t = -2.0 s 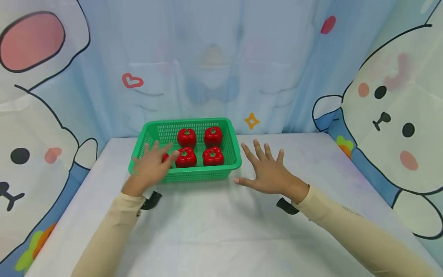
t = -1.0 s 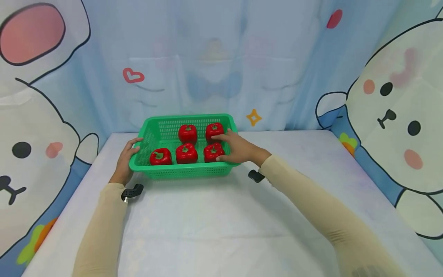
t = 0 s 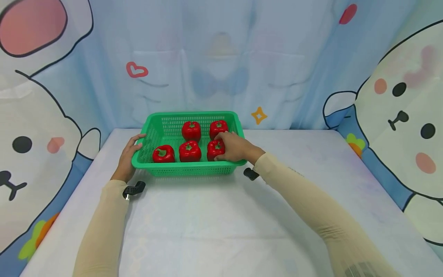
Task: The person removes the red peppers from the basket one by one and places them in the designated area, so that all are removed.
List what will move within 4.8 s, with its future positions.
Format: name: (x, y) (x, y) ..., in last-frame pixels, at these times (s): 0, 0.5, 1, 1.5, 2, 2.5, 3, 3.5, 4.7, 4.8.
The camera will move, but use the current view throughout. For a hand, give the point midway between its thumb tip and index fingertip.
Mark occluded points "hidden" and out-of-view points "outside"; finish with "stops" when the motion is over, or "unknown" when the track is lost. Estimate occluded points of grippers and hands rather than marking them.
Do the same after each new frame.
red bell pepper: (216, 151) (231, 121) (257, 123) (254, 130) stops
red bell pepper: (190, 152) (190, 152) (190, 152) (190, 152) (190, 152) (190, 152) (190, 152) (199, 143) (288, 127) (287, 129)
right hand: (228, 148) (243, 113) (269, 117) (266, 123) (252, 112) (203, 145) (201, 150) (211, 136) (300, 120) (300, 123)

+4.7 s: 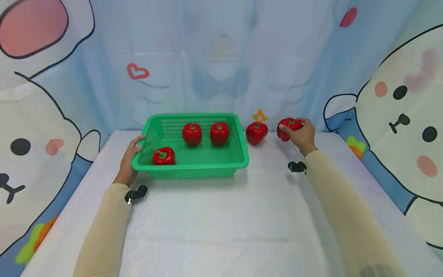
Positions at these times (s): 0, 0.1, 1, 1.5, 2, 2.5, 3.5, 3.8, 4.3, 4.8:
red bell pepper: (164, 157) (164, 157) (164, 157) (164, 157) (164, 156) (163, 155) (192, 141) (224, 132) (291, 123) (313, 135)
right hand: (301, 122) (300, 125) (258, 120) (191, 153) (179, 153) (179, 154) (205, 137) (237, 128) (304, 117) (327, 130)

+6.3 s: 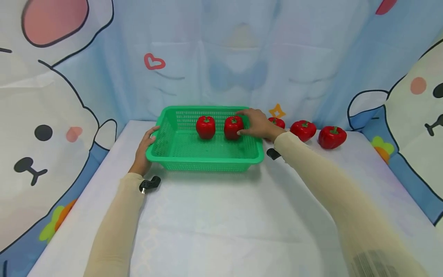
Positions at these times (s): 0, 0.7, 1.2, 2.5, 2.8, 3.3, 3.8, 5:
red bell pepper: (233, 128) (233, 128) (247, 114) (278, 143) stops
right hand: (249, 123) (246, 126) (260, 111) (292, 139) (291, 140) (292, 130) (242, 118) (218, 124)

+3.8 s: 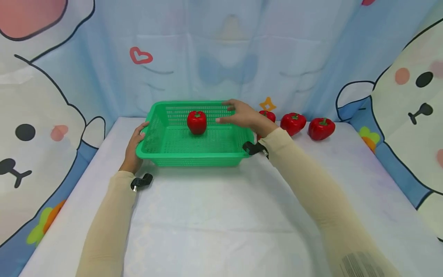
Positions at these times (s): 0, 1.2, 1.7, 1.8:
red bell pepper: (197, 122) (196, 123) (201, 109) (206, 106)
right hand: (233, 113) (210, 120) (214, 106) (217, 104)

